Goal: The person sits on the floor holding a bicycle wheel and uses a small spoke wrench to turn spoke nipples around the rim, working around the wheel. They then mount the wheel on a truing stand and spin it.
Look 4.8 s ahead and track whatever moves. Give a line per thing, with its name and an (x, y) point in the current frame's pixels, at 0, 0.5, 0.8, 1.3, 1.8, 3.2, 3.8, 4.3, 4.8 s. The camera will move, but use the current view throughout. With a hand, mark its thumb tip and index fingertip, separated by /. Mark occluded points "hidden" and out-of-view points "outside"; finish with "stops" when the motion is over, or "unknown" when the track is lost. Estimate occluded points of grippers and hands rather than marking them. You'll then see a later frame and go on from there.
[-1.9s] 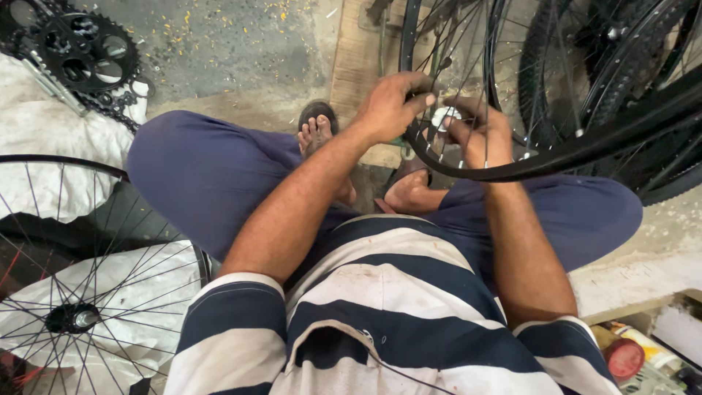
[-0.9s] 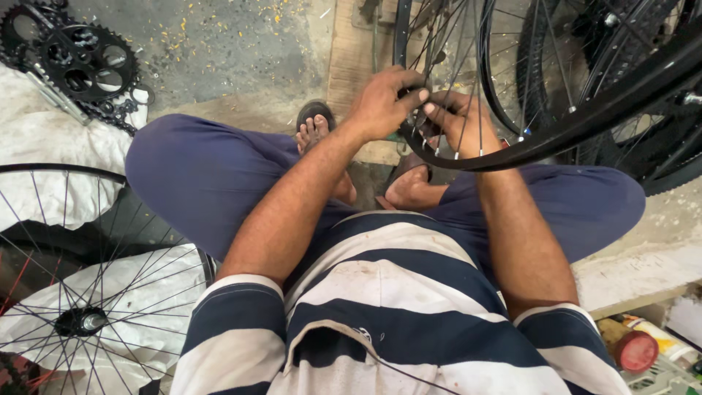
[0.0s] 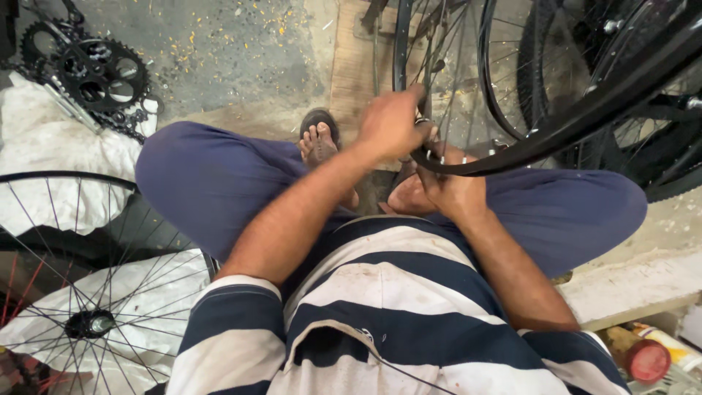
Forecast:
black spoked bicycle wheel: (510, 77) (511, 66) (503, 90) (506, 79) (515, 59) (506, 92) (504, 100) (491, 107) (500, 102)
small round silver spoke wrench: (422, 123) (430, 136) (404, 93) (422, 125) (428, 132) (425, 116) (435, 114) (439, 111) (439, 109)
left hand: (431, 127)/(418, 104) (432, 152)/(440, 136) (414, 112)/(418, 90) (424, 136)/(424, 110) (438, 141)/(439, 117) (420, 104)/(419, 88) (444, 194)/(452, 164) (394, 187)/(406, 158) (411, 187)/(418, 164)
right hand: (421, 161)/(431, 148) (435, 167)/(436, 161) (439, 174)/(439, 166) (449, 170)/(453, 158) (460, 176)/(466, 159) (422, 122)/(418, 104) (435, 116)/(436, 96) (439, 117)/(436, 94) (438, 111)/(437, 94)

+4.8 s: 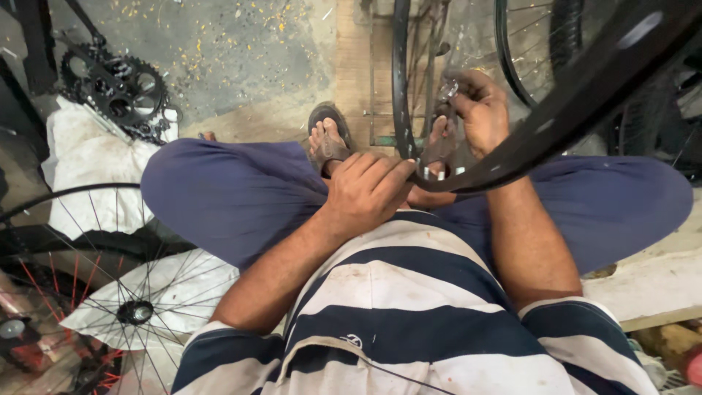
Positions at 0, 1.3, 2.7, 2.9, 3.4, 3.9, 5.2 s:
black spoked bicycle wheel: (499, 86) (513, 69) (514, 68) (515, 69) (516, 67) (518, 39) (494, 71)
small round silver spoke wrench: (450, 90) (432, 111) (434, 113) (431, 113) (428, 115) (433, 135) (426, 122)
left hand: (407, 183)/(411, 159) (426, 83)/(427, 73) (426, 96)/(428, 80) (427, 95)/(429, 78) (429, 126)/(433, 98) (423, 145)/(450, 122) (419, 131)/(441, 105)
right hand: (448, 93)/(447, 74) (436, 113)/(430, 102) (441, 114)/(441, 98) (433, 121)/(439, 102) (441, 129)/(449, 117) (452, 167)/(451, 159) (463, 166)/(469, 151)

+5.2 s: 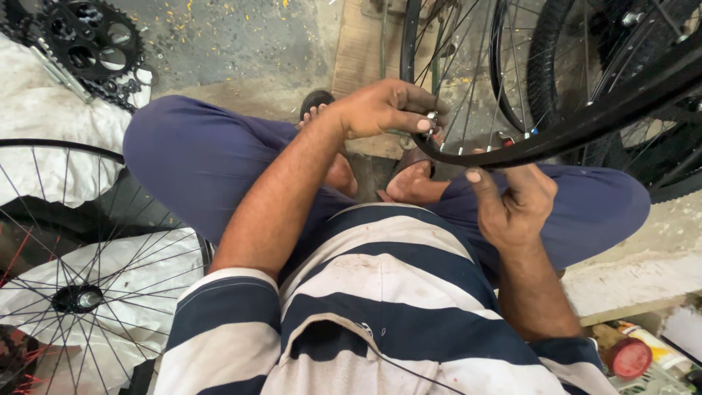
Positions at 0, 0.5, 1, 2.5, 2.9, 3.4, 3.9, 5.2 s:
black spoked bicycle wheel: (516, 77) (527, 63) (516, 61) (500, 95) (501, 95) (514, 92) (505, 94) (517, 87)
small round silver spoke wrench: (431, 121) (430, 110) (423, 116) (459, 88) (457, 89) (431, 128) stops
left hand: (425, 128)/(445, 107) (444, 118)/(427, 89) (429, 130)/(434, 99) (402, 173)/(415, 141) (405, 173)/(417, 140) (428, 173)/(441, 146) (400, 168)/(413, 139) (436, 179)/(426, 156)
right hand: (472, 165)/(481, 150) (457, 163)/(464, 148) (470, 114)/(462, 110) (452, 97)/(467, 79) (455, 98)/(466, 79) (429, 115)/(424, 115) (439, 102)/(425, 111) (440, 98)/(426, 115)

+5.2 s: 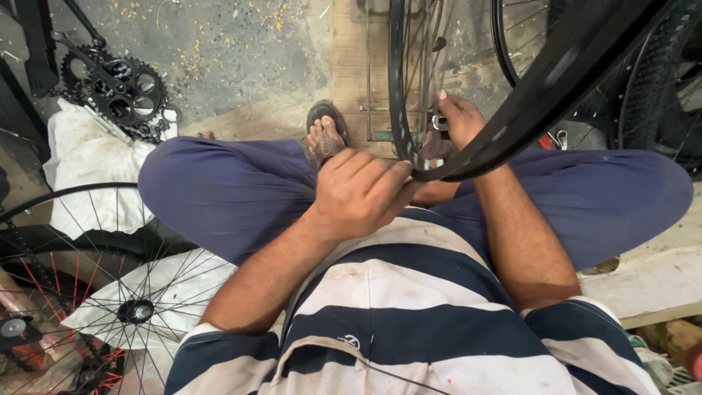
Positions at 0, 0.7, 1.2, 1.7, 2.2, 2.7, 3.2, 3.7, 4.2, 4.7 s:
black spoked bicycle wheel: (489, 82) (491, 68) (510, 65) (509, 60) (509, 63) (515, 52) (518, 50) (518, 61) stops
small round silver spoke wrench: (439, 121) (450, 98) (436, 115) (431, 112) (427, 116) (422, 126) (425, 122) (444, 107) (425, 114) (440, 109)
left hand: (419, 186)/(402, 165) (415, 176)/(420, 150) (431, 93)/(430, 80) (429, 103)/(437, 82) (422, 128)/(436, 107) (423, 142)/(435, 113) (435, 97)/(421, 96) (426, 85)/(424, 72) (429, 92)/(427, 73) (435, 113)/(417, 83)
right hand: (441, 91)/(431, 109) (449, 96)/(450, 82) (441, 121)/(438, 96) (435, 116)/(440, 107) (439, 153)/(439, 137) (443, 161)/(450, 164) (431, 133)/(431, 111) (449, 109)/(447, 87) (433, 117)/(428, 102) (448, 110)/(440, 97)

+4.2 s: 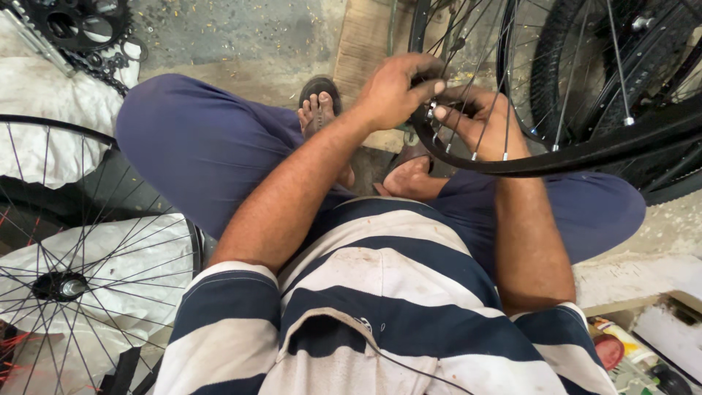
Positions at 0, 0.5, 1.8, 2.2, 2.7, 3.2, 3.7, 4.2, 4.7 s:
black spoked bicycle wheel: (526, 81) (526, 82) (527, 80) (525, 85) (528, 84) (533, 93) (511, 97) (527, 96) (533, 94)
small round silver spoke wrench: (434, 110) (446, 109) (436, 101) (428, 102) (416, 95) (446, 89) (454, 92) (453, 93) (445, 94)
left hand: (441, 90)/(441, 70) (440, 111)/(429, 78) (434, 83)/(437, 70) (429, 84)/(430, 74) (428, 67)/(428, 51) (457, 181)/(469, 150) (401, 170)/(415, 138) (423, 175)/(431, 151) (425, 175)/(435, 150)
right hand: (441, 114)/(439, 98) (454, 111)/(448, 97) (442, 102)/(440, 85) (433, 108)/(434, 87) (423, 102)/(422, 81) (458, 88)/(459, 74) (465, 92)/(468, 83) (463, 93)/(466, 80) (455, 94)/(456, 80)

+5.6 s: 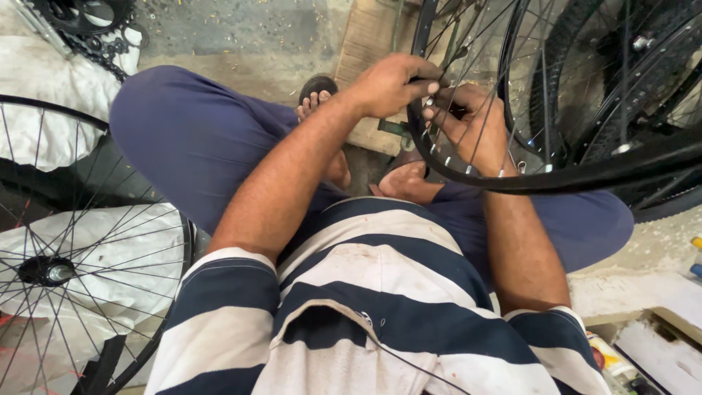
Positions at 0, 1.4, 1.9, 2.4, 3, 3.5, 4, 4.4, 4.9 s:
small round silver spoke wrench: (429, 108) (438, 110) (431, 112) (433, 112) (429, 110) (445, 102) (461, 95) (431, 109) (434, 111)
left hand: (438, 88)/(442, 76) (452, 96)/(441, 31) (453, 95)/(440, 31) (453, 96)/(440, 32) (452, 93)/(442, 28) (476, 103)/(461, 48) (460, 63)/(456, 42) (441, 79)/(446, 60) (441, 77)/(448, 56)
right hand: (430, 114)/(440, 102) (447, 108)/(444, 94) (436, 110)/(436, 97) (435, 113)/(435, 100) (436, 106)/(436, 95) (431, 110)/(441, 104) (459, 101)/(467, 86) (434, 109)/(435, 96) (440, 104)/(435, 95)

